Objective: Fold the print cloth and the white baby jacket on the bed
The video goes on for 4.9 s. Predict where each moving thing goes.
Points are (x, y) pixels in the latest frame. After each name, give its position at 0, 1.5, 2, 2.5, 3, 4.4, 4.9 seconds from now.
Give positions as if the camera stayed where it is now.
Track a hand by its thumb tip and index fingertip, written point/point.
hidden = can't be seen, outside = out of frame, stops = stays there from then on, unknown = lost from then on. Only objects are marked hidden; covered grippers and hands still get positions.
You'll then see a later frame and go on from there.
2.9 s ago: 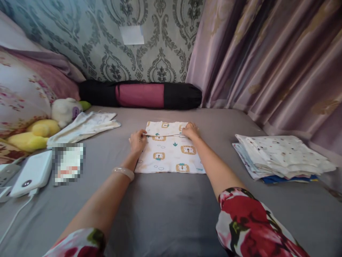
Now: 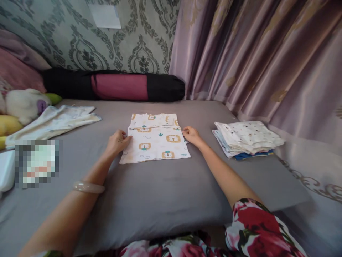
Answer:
white lion-print cloth: (155, 138) (155, 131) (157, 126) (157, 123) stops
left hand: (130, 137)/(126, 135) (127, 139)/(127, 143) (130, 123)/(133, 123) (133, 116)/(134, 115) (133, 116)/(134, 116) (154, 121)/(153, 116) (154, 120)/(153, 115)
right hand: (183, 132)/(182, 131) (185, 136)/(183, 136) (182, 121)/(181, 122) (179, 115)/(180, 116) (178, 114)/(179, 116) (156, 122)/(154, 116) (157, 121)/(155, 115)

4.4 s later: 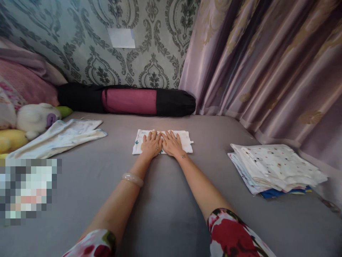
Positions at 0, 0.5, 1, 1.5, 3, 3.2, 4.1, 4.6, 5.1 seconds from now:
left hand: (161, 140)/(160, 133) (161, 139)/(160, 132) (161, 138)/(157, 130) (159, 138)/(155, 131) (154, 137)/(147, 132) (153, 137)/(147, 133) (154, 134)/(153, 131) (137, 134)/(138, 130) (130, 133)/(131, 130)
right hand: (163, 141)/(162, 134) (164, 140)/(162, 133) (165, 139)/(166, 131) (168, 138)/(169, 131) (171, 138)/(172, 132) (171, 138)/(173, 132) (164, 139)/(165, 133) (151, 139)/(154, 132) (143, 139)/(146, 132)

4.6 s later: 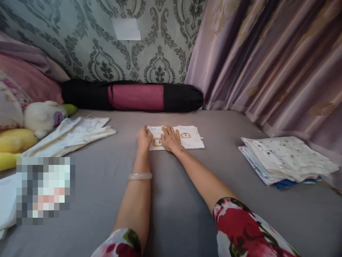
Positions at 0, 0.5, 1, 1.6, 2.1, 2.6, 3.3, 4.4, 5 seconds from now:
left hand: (148, 130)/(147, 127) (140, 130)/(141, 127) (137, 130)/(137, 127) (139, 130)/(140, 128) (144, 130)/(145, 127) (145, 130)/(146, 127) (148, 129)/(148, 127) (162, 133)/(160, 129) (166, 133)/(159, 129)
right hand: (162, 135)/(164, 128) (154, 135)/(156, 128) (144, 136)/(145, 129) (150, 135)/(151, 128) (154, 135)/(155, 128) (160, 136)/(161, 129) (170, 135)/(170, 128) (188, 132)/(190, 127) (187, 131)/(189, 130)

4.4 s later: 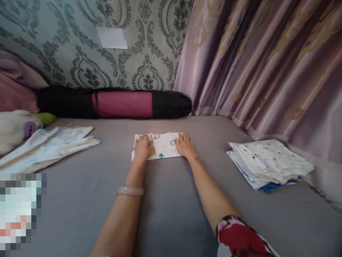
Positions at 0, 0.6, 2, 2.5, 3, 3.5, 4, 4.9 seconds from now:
white lion-print cloth: (163, 146) (164, 145) (162, 146) (163, 143) (165, 142) (166, 163) stops
left hand: (151, 141)/(149, 137) (154, 140)/(148, 136) (145, 138)/(145, 136) (141, 132)/(142, 132) (132, 141)/(142, 137) (131, 178)/(143, 175) (162, 157)/(162, 149) (160, 157)/(157, 149)
right hand: (177, 139)/(179, 134) (177, 138)/(178, 136) (179, 137)/(177, 133) (188, 132)/(183, 129) (197, 140)/(189, 138) (199, 170)/(189, 169) (165, 158)/(163, 148) (167, 157)/(166, 149)

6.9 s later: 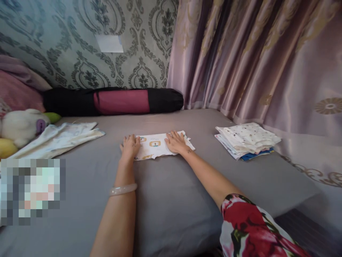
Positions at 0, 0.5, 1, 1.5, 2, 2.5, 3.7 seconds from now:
white lion-print cloth: (158, 146) (157, 146) (164, 144) (164, 144) (163, 144) (166, 144) (163, 145)
left hand: (138, 137)/(135, 136) (134, 139)/(131, 136) (129, 141)/(128, 136) (128, 141)/(127, 136) (130, 139)/(130, 134) (147, 141)/(147, 134) (156, 142)/(151, 138)
right hand: (165, 139)/(166, 135) (156, 142)/(159, 136) (147, 144)/(149, 137) (135, 145)/(136, 138) (138, 143)/(139, 135) (150, 143)/(149, 137) (172, 138)/(172, 134)

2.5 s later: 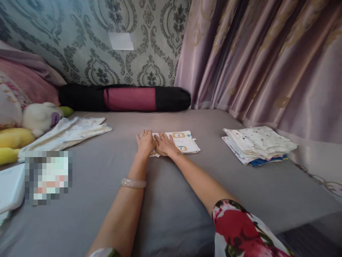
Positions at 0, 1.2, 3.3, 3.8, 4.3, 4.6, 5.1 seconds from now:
white lion-print cloth: (171, 143) (168, 144) (166, 145) (174, 140) (175, 144) (174, 144) (209, 129)
left hand: (152, 139)/(153, 132) (161, 141)/(156, 136) unknown
right hand: (155, 141)/(155, 136) (177, 138)/(177, 134) (186, 140)/(189, 139) (199, 137)/(199, 135) (197, 140)/(202, 143) (197, 143)/(199, 143) (233, 120)/(233, 123)

